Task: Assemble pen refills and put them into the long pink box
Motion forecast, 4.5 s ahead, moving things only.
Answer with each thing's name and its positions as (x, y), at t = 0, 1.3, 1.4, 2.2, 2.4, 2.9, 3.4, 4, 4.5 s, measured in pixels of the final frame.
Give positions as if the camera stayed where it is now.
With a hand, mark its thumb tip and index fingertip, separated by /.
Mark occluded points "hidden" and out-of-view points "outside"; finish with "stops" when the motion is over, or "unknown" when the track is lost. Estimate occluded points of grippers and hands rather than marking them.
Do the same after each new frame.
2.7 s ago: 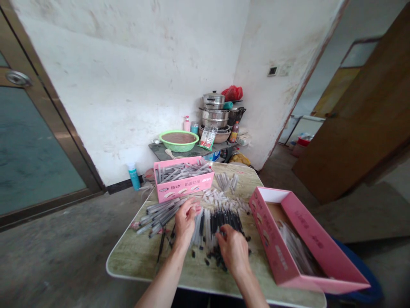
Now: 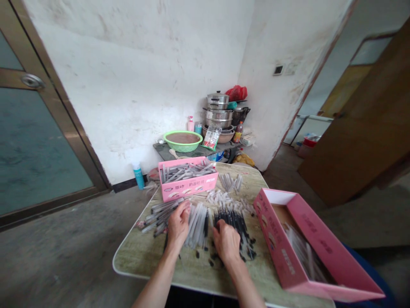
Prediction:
translucent grey pen: hidden (221, 235) (220, 235) (295, 227) (296, 235) hidden hidden hidden hidden
translucent grey pen: hidden hidden hidden hidden hidden hidden (219, 241) (223, 238) (227, 246)
left hand: (188, 209)/(190, 202) (215, 217)/(219, 218) (214, 217)/(218, 218) (214, 199)/(212, 196) (211, 199)/(209, 191) (196, 210)/(196, 204) (202, 212)/(209, 207) (219, 221)/(223, 224) (220, 222)/(226, 225)
right hand: (218, 229)/(218, 228) (221, 240)/(219, 247) (221, 240)/(218, 245) (289, 230)/(293, 230) (302, 231)/(305, 229) (214, 228)/(215, 231) (217, 230)/(215, 239) (225, 246)/(221, 250) (230, 243)/(217, 253)

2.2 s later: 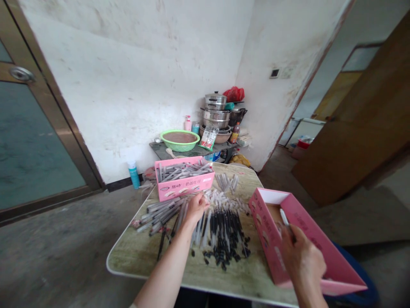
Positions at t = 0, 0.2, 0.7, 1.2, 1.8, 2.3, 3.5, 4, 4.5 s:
translucent grey pen: hidden hidden hidden (214, 240) (219, 236) (222, 244) (229, 230) (225, 250) (292, 232)
left hand: (210, 198)/(209, 195) (208, 199)/(205, 191) (192, 209)/(193, 203) (199, 211)/(206, 206) (215, 220)/(219, 223) (216, 221)/(221, 224) (226, 215)/(231, 219) (199, 196)/(203, 197) unknown
right hand: (282, 228)/(286, 228) (295, 229)/(298, 227) (210, 227)/(211, 229) (213, 229)/(211, 237) (220, 244)/(217, 248) (226, 241)/(213, 251) (232, 241)/(228, 231) (229, 257)/(225, 251) (294, 231)/(296, 228)

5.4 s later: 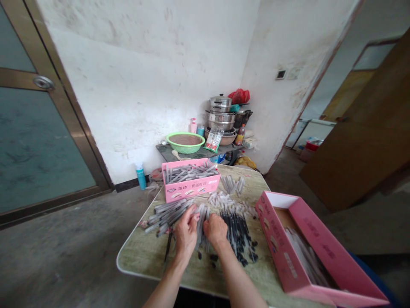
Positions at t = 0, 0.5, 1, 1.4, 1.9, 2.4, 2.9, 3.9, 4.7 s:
translucent grey pen: hidden (230, 260) (226, 254) (301, 229) hidden hidden hidden hidden hidden
translucent grey pen: hidden hidden hidden hidden hidden hidden (224, 258) (224, 244) (305, 233)
left hand: (197, 215)/(196, 206) (219, 227)/(225, 228) (208, 213)/(213, 214) (207, 207)/(209, 207) (215, 201)/(216, 199) (201, 211)/(202, 205) (214, 222)/(222, 221) (222, 226)/(227, 231) (210, 194)/(214, 195)
right hand: (209, 221)/(208, 223) (230, 249)/(222, 254) (230, 259)/(226, 269) (298, 233)/(299, 234) (255, 234)/(252, 232) (213, 228)/(215, 229) (225, 245)/(218, 252) (227, 244)/(215, 253) (304, 236)/(304, 238)

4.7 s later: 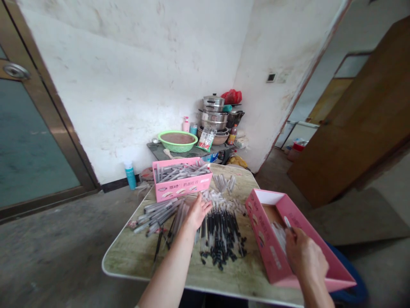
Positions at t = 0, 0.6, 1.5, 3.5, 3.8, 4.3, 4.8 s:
left hand: (201, 192)/(206, 194) (177, 207)/(178, 199) (209, 219)/(217, 221) unknown
right hand: (288, 230)/(288, 232) (196, 223)/(200, 222) (218, 239)/(208, 248) (226, 230)/(225, 229) (198, 225)/(201, 224) (205, 224)/(205, 225) (210, 239)/(203, 247)

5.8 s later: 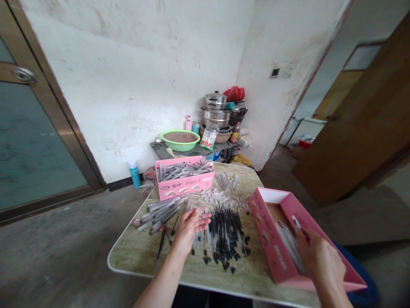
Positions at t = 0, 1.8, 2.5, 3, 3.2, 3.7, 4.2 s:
bunch of grey pen barrels: (160, 212) (169, 209) (170, 206) (173, 203) (174, 203) (174, 202) (180, 165)
left hand: (200, 209)/(205, 209) (173, 215)/(175, 201) (174, 212)/(176, 198) (174, 210)/(178, 199) (173, 208)/(178, 199) (173, 207)/(179, 199) (181, 168)/(183, 161)
right hand: (297, 229)/(299, 232) (171, 261)/(166, 248) (171, 250)/(174, 231) (175, 246)/(178, 231) stops

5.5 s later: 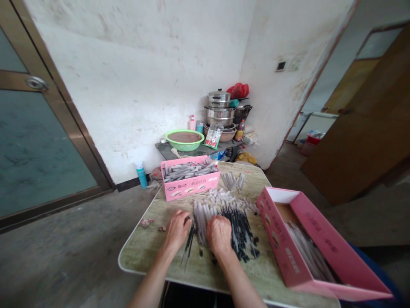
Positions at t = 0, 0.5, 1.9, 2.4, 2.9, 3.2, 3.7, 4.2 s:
translucent grey pen: hidden (216, 249) (229, 235) (227, 242) (305, 227) hidden hidden hidden
left hand: (189, 220)/(193, 216) (211, 218)/(216, 219) (223, 217)/(228, 220) (217, 216)/(222, 220) (217, 194)/(216, 195) (205, 199)/(205, 193) (199, 214)/(200, 209) (214, 218)/(220, 222)
right hand: (212, 222)/(210, 225) (218, 236)/(210, 246) (232, 245)/(228, 249) (226, 251)/(222, 264) (303, 229)/(306, 235) (263, 227)/(262, 225) (221, 221)/(220, 223) (223, 235)/(217, 248)

